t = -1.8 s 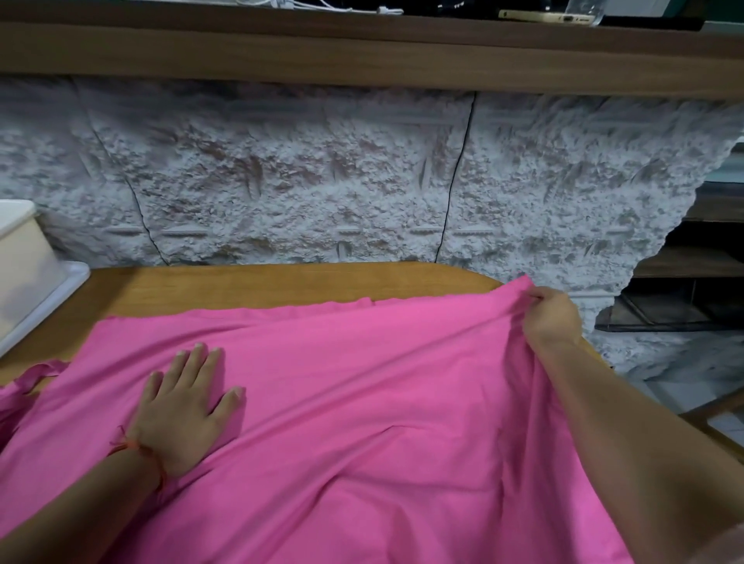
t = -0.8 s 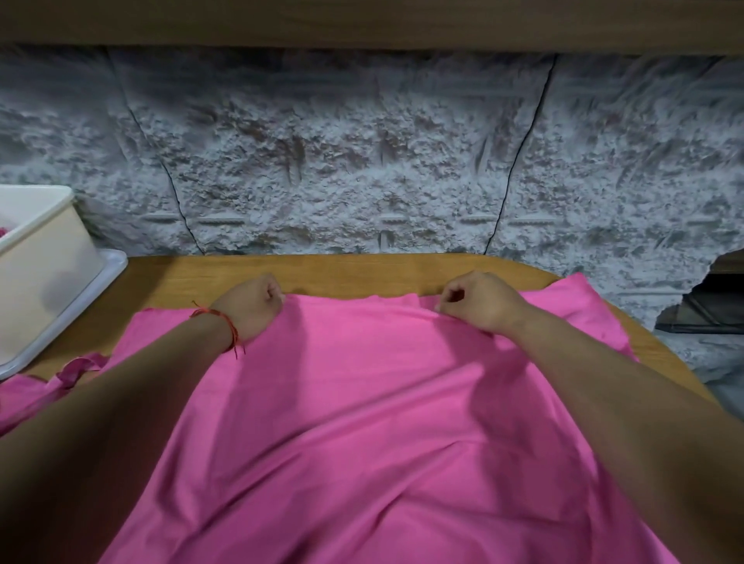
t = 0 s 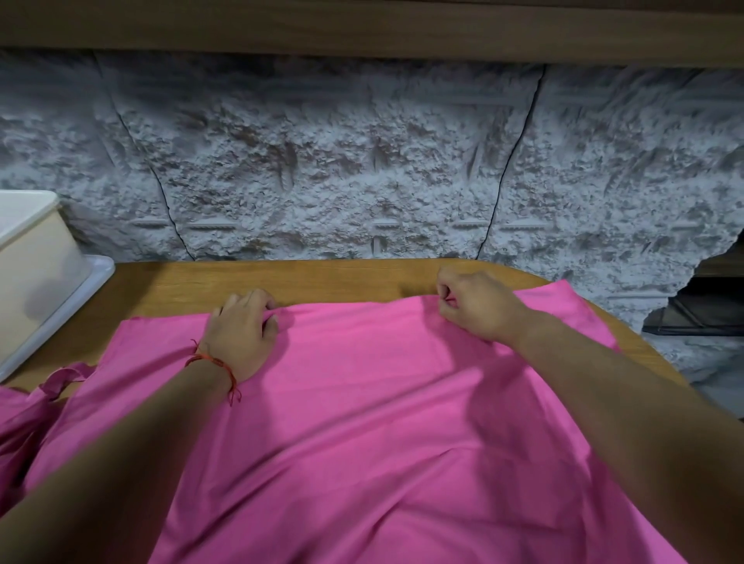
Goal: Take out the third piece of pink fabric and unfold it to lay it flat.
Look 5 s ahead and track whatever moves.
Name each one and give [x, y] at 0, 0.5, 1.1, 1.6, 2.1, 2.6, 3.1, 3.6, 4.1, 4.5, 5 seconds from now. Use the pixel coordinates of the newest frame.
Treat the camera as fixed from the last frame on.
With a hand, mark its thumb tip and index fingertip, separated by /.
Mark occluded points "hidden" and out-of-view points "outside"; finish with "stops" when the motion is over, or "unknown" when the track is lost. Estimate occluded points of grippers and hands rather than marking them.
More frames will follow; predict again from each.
pink fabric sheet: [366, 440] [366, 439] [342, 450] [337, 448] [351, 441] [376, 432] [373, 432] [375, 432] [373, 426] [370, 427] [364, 431]
left hand: [272, 316]/[272, 311] [216, 313]/[222, 309] [123, 319]/[123, 328] [93, 324]/[95, 316] [361, 343]/[354, 312] [358, 349]/[339, 304] [352, 345]/[333, 302] [352, 344]/[333, 301] [343, 339]/[321, 299] [324, 357]/[306, 311] [243, 338]/[227, 315]
right hand: [443, 303]/[448, 298] [496, 305]/[477, 289] [380, 328]/[376, 306] [373, 325]/[380, 295] [416, 335]/[418, 305] [576, 319]/[581, 311] [569, 297]/[548, 290] [552, 315]/[545, 314] [573, 293]/[570, 290] [581, 294]/[568, 282] [437, 316]/[439, 293]

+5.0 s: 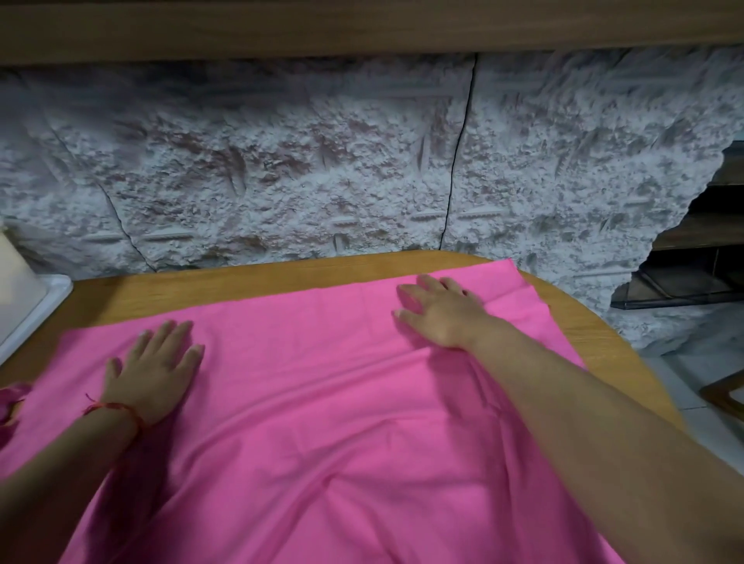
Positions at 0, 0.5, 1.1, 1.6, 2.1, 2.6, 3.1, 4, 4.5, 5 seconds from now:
pink fabric sheet: [331, 428] [325, 431] [322, 435] [297, 445] [279, 553] outside outside outside outside outside
left hand: [203, 346]/[188, 325] [209, 347]/[187, 313] [160, 335]/[130, 314] [309, 371]/[308, 344] outside outside outside outside outside outside
right hand: [396, 309]/[400, 286] [401, 308]/[416, 280] [412, 319]/[424, 287] [440, 366]/[440, 347] outside outside outside outside outside/[501, 505] [469, 563]/[472, 488]

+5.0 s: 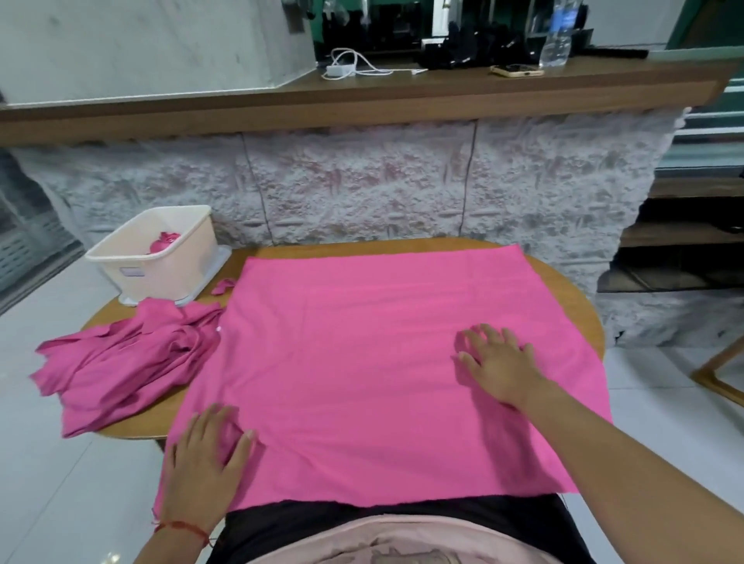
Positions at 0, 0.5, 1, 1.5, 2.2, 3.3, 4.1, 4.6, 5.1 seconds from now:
pink fabric sheet: [386, 349] [395, 353] [393, 357] [380, 361] [384, 361] [379, 334] [375, 304] [384, 311] [398, 339]
left hand: [252, 432]/[235, 412] [178, 467]/[179, 483] [150, 497]/[133, 495] [341, 516]/[342, 480] [380, 493]/[386, 483] [205, 329]/[205, 334] [257, 254]/[253, 262] [271, 270]/[265, 276] [275, 291]/[269, 298]
right hand: [461, 352]/[466, 332] [338, 418]/[327, 382] [325, 463]/[320, 399] [391, 514]/[374, 471] [600, 477]/[546, 447] [591, 309]/[574, 307] [499, 239]/[490, 241] [489, 256]/[492, 256] [510, 272]/[513, 275]

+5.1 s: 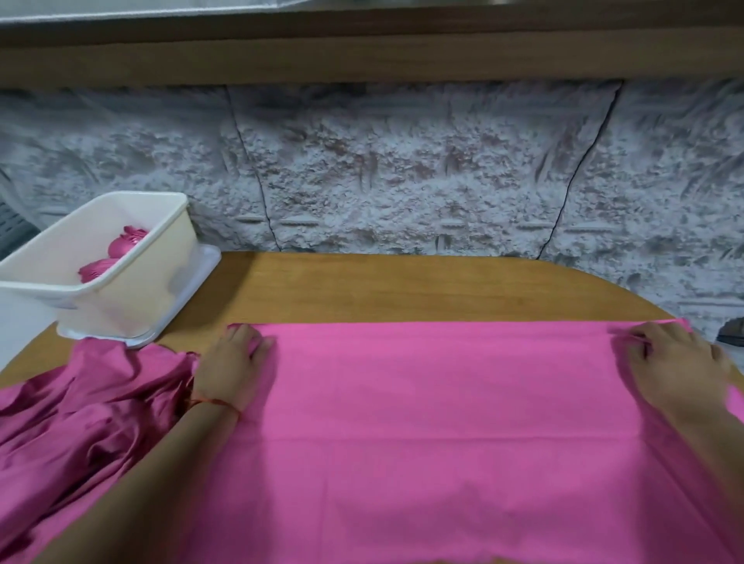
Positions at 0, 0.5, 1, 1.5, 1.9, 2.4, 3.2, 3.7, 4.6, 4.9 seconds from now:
pink fabric sheet: [448, 440] [459, 439] [427, 435] [428, 423] [436, 427] [432, 417] [431, 408] [430, 407] [421, 403] [425, 401]
left hand: [267, 339]/[260, 348] [262, 343]/[257, 355] [243, 342]/[235, 351] [239, 328]/[226, 344] [235, 323]/[229, 335] [232, 327]/[226, 334] [227, 323]/[224, 333] [389, 317]/[391, 309] [410, 309]/[408, 317] [408, 305]/[406, 314]
right hand: [639, 346]/[636, 344] [389, 357]/[381, 339] [314, 341]/[326, 348] [312, 327]/[327, 334] [367, 345]/[378, 343] [430, 316]/[442, 324] [426, 305]/[453, 322] [479, 327]/[481, 325] [599, 311]/[617, 323] [597, 305]/[623, 325]

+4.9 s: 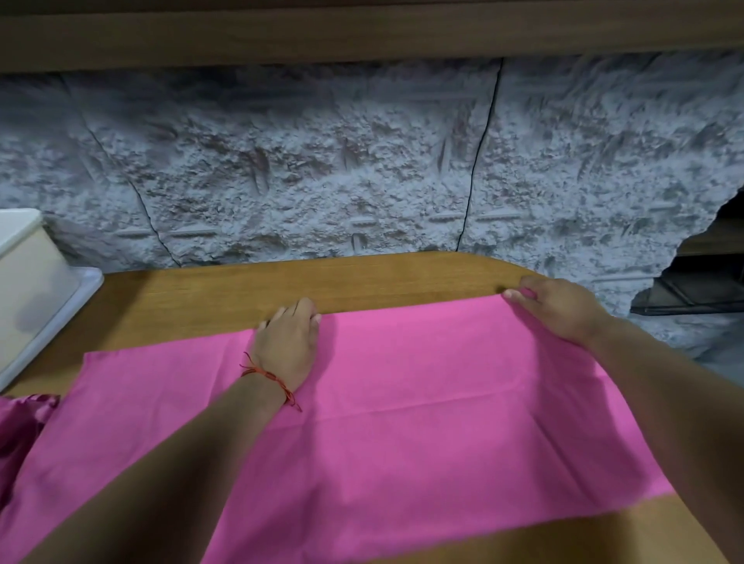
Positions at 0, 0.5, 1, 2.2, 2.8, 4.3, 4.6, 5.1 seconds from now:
pink fabric sheet: [337, 419] [340, 412] [335, 413] [351, 412] [352, 408] [329, 428] [328, 430] [323, 430]
left hand: [313, 314]/[312, 324] [319, 310]/[314, 320] [315, 314]/[309, 323] [282, 326]/[273, 337] [255, 326]/[251, 313] [213, 478]/[203, 423] [214, 478]/[204, 421] [216, 482]/[209, 426]
right hand: [506, 293]/[533, 310] [502, 287]/[538, 299] [446, 315]/[445, 295] [392, 323]/[384, 301] [395, 313]/[398, 292] [305, 497]/[321, 422] [463, 440]/[470, 379] [592, 397]/[601, 362]

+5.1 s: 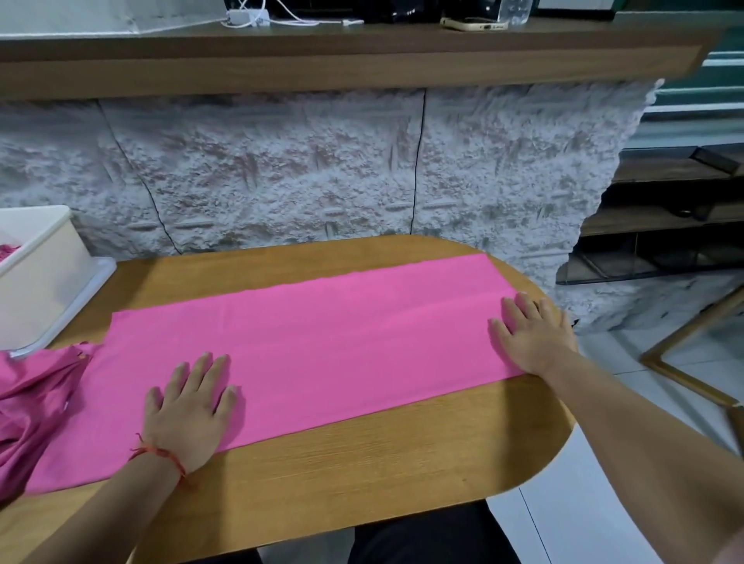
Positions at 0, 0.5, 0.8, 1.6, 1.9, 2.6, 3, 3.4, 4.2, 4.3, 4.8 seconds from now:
pink fabric sheet: [308, 351] [305, 345] [313, 349] [313, 351] [323, 344] [358, 344] stops
left hand: [233, 386]/[223, 354] [313, 346]/[299, 319] [315, 345]/[302, 316] [317, 347]/[301, 317] [312, 346]/[300, 319] [256, 308]/[249, 286] [204, 299]/[196, 282] [269, 376]/[280, 353] [307, 441]/[320, 414] [311, 437]/[317, 418] [311, 418]/[307, 414]
right hand: [497, 319]/[507, 299] [319, 331]/[314, 306] [388, 289]/[388, 266] [419, 272]/[421, 263] [310, 329]/[307, 308] [359, 332]/[361, 303] [359, 332]/[362, 303] [359, 332]/[362, 305] [317, 446]/[310, 393] [316, 444]/[311, 392] [341, 414]/[334, 402]

